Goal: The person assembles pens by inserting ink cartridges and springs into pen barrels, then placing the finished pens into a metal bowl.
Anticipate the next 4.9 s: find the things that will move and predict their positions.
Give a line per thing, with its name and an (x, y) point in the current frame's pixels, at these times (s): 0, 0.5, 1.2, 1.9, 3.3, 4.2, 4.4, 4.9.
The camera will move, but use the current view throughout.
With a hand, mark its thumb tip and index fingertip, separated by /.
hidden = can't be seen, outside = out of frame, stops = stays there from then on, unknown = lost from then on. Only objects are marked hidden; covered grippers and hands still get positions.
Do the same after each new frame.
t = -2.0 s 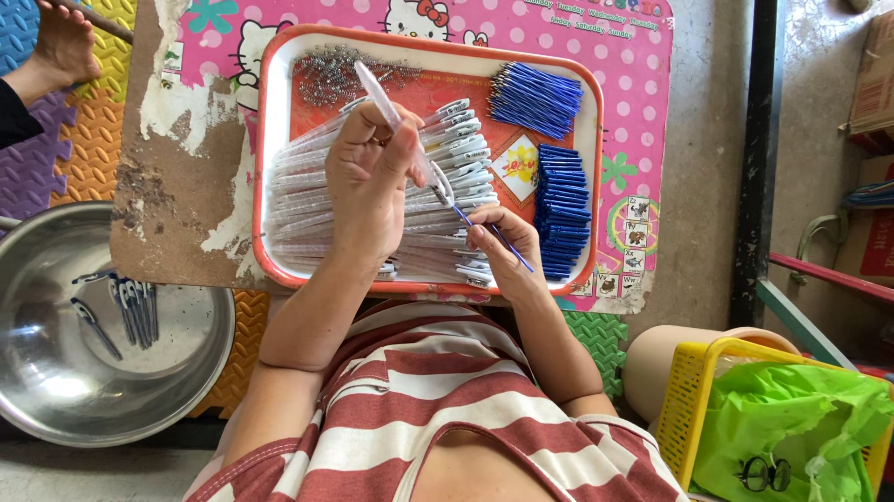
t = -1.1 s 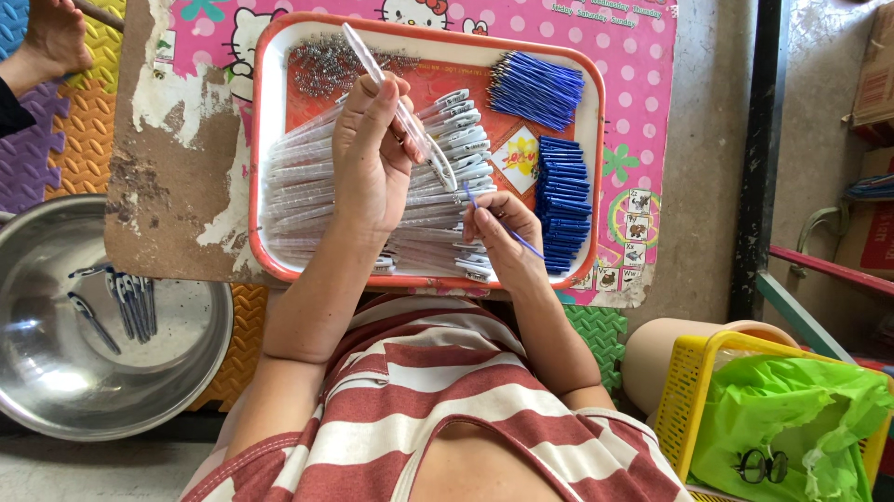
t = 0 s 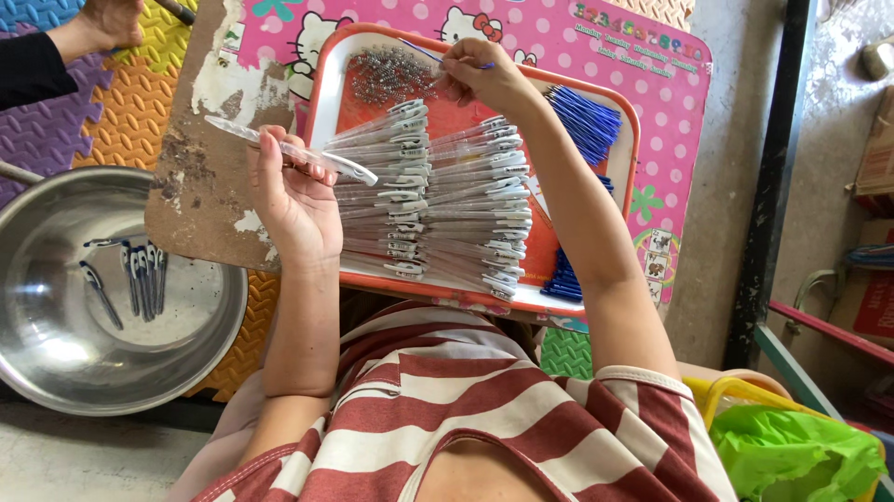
blue ink refill: (483, 66) (585, 67) (595, 156) (542, 235) (669, 265) hidden hidden (674, 218)
clear pen barrel with white clip: (292, 151) (288, 155) (306, 160) (446, 194) hidden hidden hidden hidden
blue ink refill: (425, 52) (526, 68) (572, 120) hidden hidden hidden hidden hidden
left hand: (268, 139)/(281, 135) (266, 145)/(277, 140) (285, 148)/(298, 152) (452, 199)/(452, 184) (132, 212)/(131, 198) (198, 273)/(159, 275) (186, 289)/(153, 280) (203, 288)/(180, 276)
right hand: (444, 62)/(443, 72) (538, 43)/(534, 38) (575, 136)/(581, 126) (495, 194)/(488, 189) (691, 242)/(633, 207) unknown

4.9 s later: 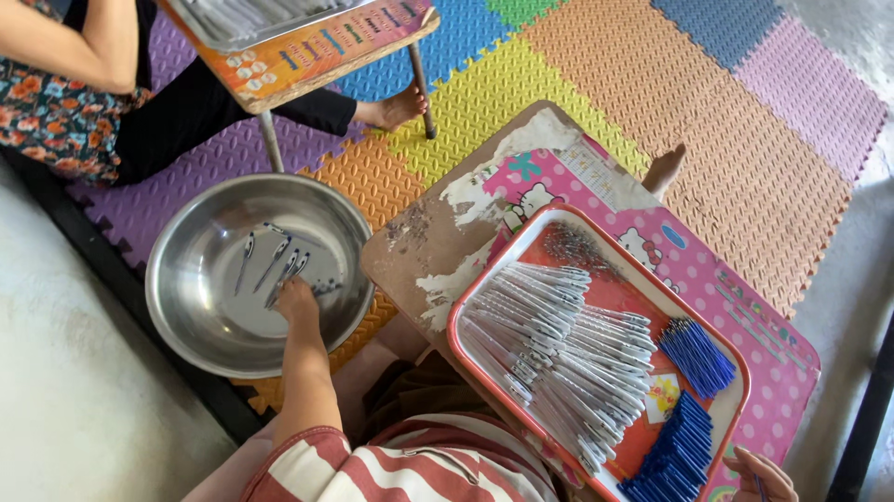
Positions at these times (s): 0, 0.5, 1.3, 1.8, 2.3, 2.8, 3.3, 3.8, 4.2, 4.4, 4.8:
blue ink refill: (758, 485) outside outside outside (686, 472) (687, 465) (696, 485) (706, 485) (692, 490) (687, 480) (719, 488)
clear pen barrel with white clip: hidden hidden (445, 252) (517, 316) (601, 417) (624, 437) (629, 436) (599, 411) (619, 436) (623, 443) (607, 424)
blue pen plunger: hidden hidden hidden (527, 270) (632, 387) (660, 416) (664, 412) (638, 382) (658, 420) (663, 431) (645, 410)
left hand: (306, 300)/(297, 281) (303, 299)/(297, 277) (447, 263)/(442, 252) (520, 335)/(526, 327) (600, 446)/(615, 406) (616, 469)/(631, 425) (619, 471)/(635, 426) (598, 436)/(611, 400) (605, 456)/(621, 428) (610, 460)/(626, 436) (605, 446)/(624, 423)
right hand: (734, 480)/(744, 446) outside/(738, 471) outside (704, 477)/(720, 477) (630, 440)/(649, 449) (631, 446)/(647, 453) (636, 445)/(653, 458) (669, 445)/(660, 436) (684, 442)/(672, 403) (665, 437)/(651, 426) (751, 476)/(680, 437)

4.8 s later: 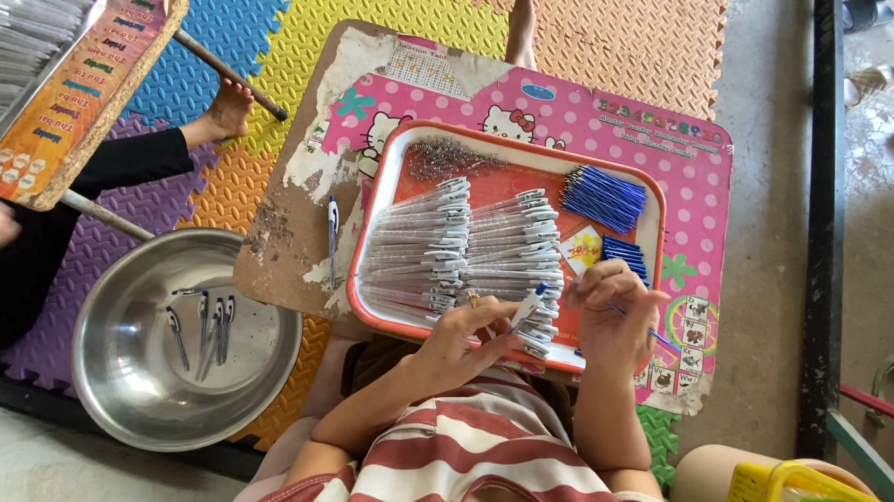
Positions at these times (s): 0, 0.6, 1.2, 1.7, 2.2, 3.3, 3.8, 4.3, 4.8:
blue ink refill: (636, 322) (582, 320) (626, 267) (695, 323) (683, 330) (575, 340) (579, 336) (576, 333) (569, 332)
clear pen barrel with white clip: (517, 319) (521, 325) (521, 333) (500, 328) (505, 333) (487, 276) (463, 257) (458, 247) (473, 244)
blue pen plunger: (541, 290) (568, 279) (601, 266) (643, 281) (628, 276) hidden hidden hidden hidden
left hand: (523, 340)/(532, 310) (519, 343)/(533, 314) (514, 349)/(534, 326) (501, 340)/(518, 316) (505, 343)/(521, 325) (489, 279)/(500, 268) (454, 253)/(473, 244) (444, 239)/(465, 231) (455, 229)/(476, 227)
right hand: (656, 297)/(590, 293) (543, 300)/(546, 297) (637, 255)/(607, 253) (675, 292)/(673, 287) (655, 296)/(659, 282) (547, 321)/(539, 311) (555, 320)/(547, 311) (551, 318)/(543, 311) (545, 318)/(536, 311)

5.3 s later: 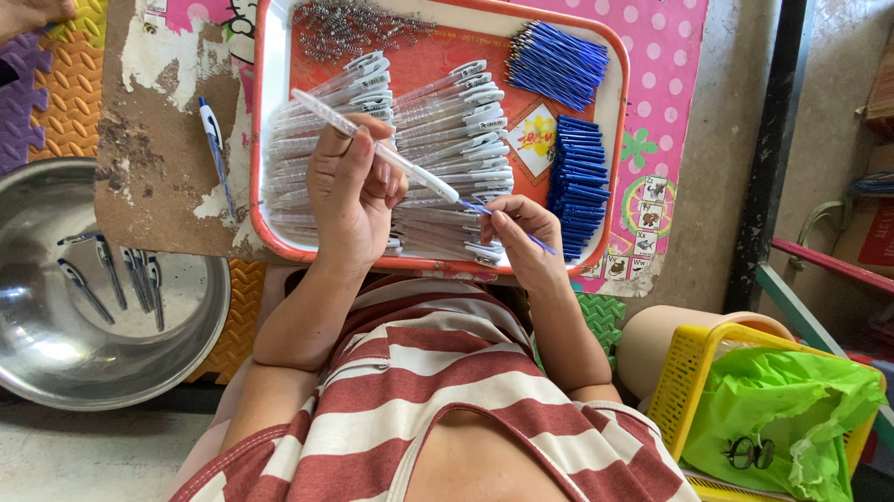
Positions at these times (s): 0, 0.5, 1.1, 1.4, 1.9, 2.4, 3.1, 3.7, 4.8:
blue ink refill: (522, 230) (515, 228) (521, 224) (528, 226) (517, 253) (592, 182) (628, 105) (578, 136) (529, 92)
clear pen barrel with white clip: (374, 145) (356, 138) (362, 152) (334, 155) (424, 202) (356, 59) outside (388, 109) (447, 77)
blue ink refill: (472, 206) (463, 206) (473, 188) (475, 191) (467, 196) (534, 142) (582, 62) hidden hidden
left hand: (361, 136)/(385, 130) (346, 130)/(365, 118) (367, 155)/(374, 130) (350, 157)/(352, 123) (431, 210)/(436, 204) (386, 92)/(392, 91) outside (389, 114)/(384, 102) (245, 163)/(214, 125)
right hand: (495, 216)/(488, 210) (491, 215)/(476, 202) (497, 202)/(478, 193) (502, 206)/(488, 197) (489, 219)/(476, 198) (564, 153)/(558, 148) (616, 74)/(611, 68) (546, 94)/(539, 81) (507, 60)/(488, 54)

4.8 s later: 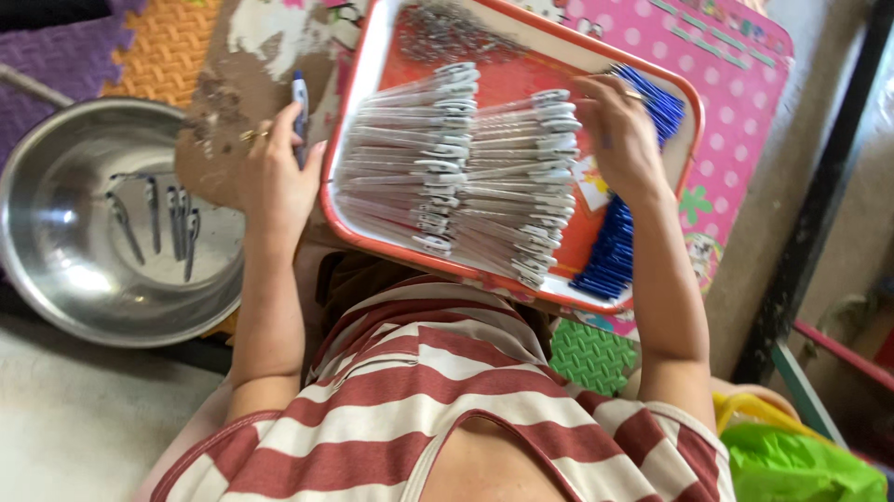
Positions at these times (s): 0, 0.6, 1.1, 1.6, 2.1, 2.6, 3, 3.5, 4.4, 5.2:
blue ink refill: (605, 137) (624, 217) (646, 257) (628, 277) (642, 280) (652, 314) (620, 232) (673, 214) (683, 225) (572, 254)
clear pen barrel with white clip: (300, 128) (367, 131) (544, 250) (550, 257) (562, 271) (538, 249) (551, 280) (539, 291) (511, 275) (524, 211)
blue pen plunger: (298, 77) (355, 63) (553, 195) (563, 204) (581, 230) (556, 188) (579, 203) (614, 227) (645, 185) hidden
left hand: (318, 146)/(301, 106) (373, 157)/(366, 114) (535, 274)/(557, 229) (537, 288)/(552, 234) (547, 306)/(564, 252) (527, 283)/(546, 232) (539, 299)/(566, 264) (520, 306)/(554, 282) (494, 292)/(524, 260) (499, 226)/(519, 206)
right hand: (591, 103)/(573, 93) (599, 222)/(615, 215) (590, 253)/(603, 245) (556, 262)/(584, 265) (566, 271)/(601, 273) (617, 285)/(598, 286) (573, 238)/(576, 232) (673, 195)/(615, 201) (666, 199)/(663, 192) (541, 236)/(535, 227)

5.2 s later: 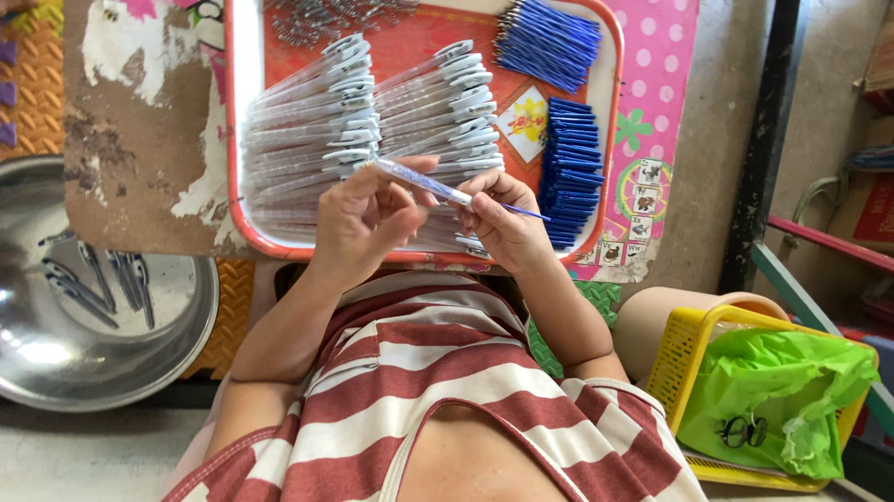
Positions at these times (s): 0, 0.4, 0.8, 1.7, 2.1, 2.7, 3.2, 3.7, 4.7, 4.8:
blue ink refill: (514, 209) (509, 215) (527, 226) (572, 228) (608, 102) (556, 118) (545, 117) (507, 137) (531, 201) (533, 204)
clear pen barrel with white clip: (423, 183) (386, 169) (271, 161) outside outside (313, 143) (437, 82) hidden hidden hidden
blue ink refill: (430, 185) (460, 205) (461, 201) (522, 173) (562, 57) hidden hidden hidden hidden hidden
left hand: (408, 203)/(429, 176) (383, 171)/(391, 153) (297, 148)/(304, 138) outside outside (338, 135)/(317, 128) (111, 162)/(83, 119) (44, 250)/(28, 242) (172, 291)/(144, 277) (183, 290)/(158, 276)
right hand: (478, 198)/(470, 190) (472, 212)/(472, 202) (479, 208)/(480, 202) (541, 183)/(546, 176) (589, 73)/(585, 76) (513, 79)/(505, 67) (503, 77)/(498, 69) (470, 112)/(468, 101) (493, 174)/(485, 162) (506, 172)/(488, 163)

